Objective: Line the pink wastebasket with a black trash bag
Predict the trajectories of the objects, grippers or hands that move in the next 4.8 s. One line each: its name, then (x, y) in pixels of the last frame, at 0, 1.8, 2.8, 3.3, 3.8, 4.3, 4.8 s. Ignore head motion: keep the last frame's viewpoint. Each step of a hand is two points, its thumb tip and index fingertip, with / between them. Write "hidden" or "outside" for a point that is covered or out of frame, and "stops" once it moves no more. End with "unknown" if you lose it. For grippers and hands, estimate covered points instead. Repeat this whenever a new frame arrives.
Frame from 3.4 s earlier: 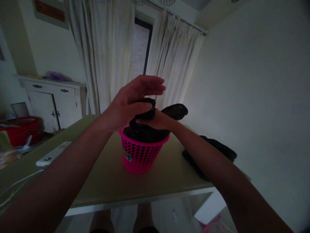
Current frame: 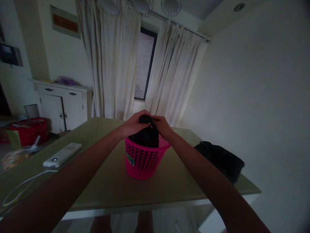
black trash bag with rubbish: (146, 135) (143, 136) (169, 144) (178, 147) stops
empty black trash bag: (222, 161) (222, 161) (222, 161) (222, 161) (220, 155) (213, 110) (167, 115)
left hand: (152, 125)/(152, 119) (124, 122)/(123, 115) (152, 154)/(142, 153) (151, 155)/(141, 154) (152, 154)/(143, 153) (150, 130)/(150, 121) (141, 109)/(144, 107)
right hand: (148, 122)/(149, 121) (168, 126)/(162, 124) unknown

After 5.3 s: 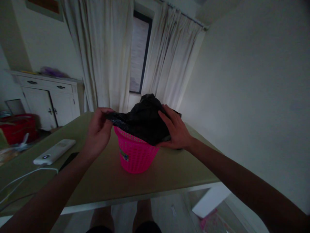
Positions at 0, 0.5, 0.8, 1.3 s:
left hand: (114, 116)/(113, 114) (116, 103)/(119, 109) (122, 106)/(125, 105) (128, 124)/(117, 126)
right hand: (155, 149)/(158, 112) (166, 141)/(160, 129) (163, 143)/(159, 129) (176, 129)/(168, 122)

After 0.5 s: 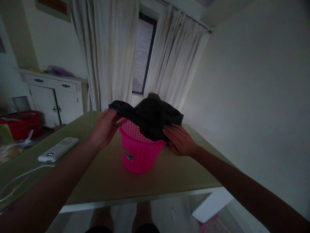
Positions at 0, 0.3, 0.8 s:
empty black trash bag: (150, 117) (150, 119) (152, 125)
left hand: (121, 104)/(123, 109) (127, 107)/(129, 106) (131, 125)/(121, 126)
right hand: (169, 143)/(164, 131) (166, 145)/(163, 131) (180, 131)/(171, 124)

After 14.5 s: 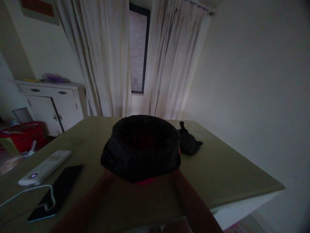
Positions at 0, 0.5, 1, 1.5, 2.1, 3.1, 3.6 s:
empty black trash bag: hidden (140, 145) (144, 137) (142, 137) (154, 99) (218, 161) (237, 166)

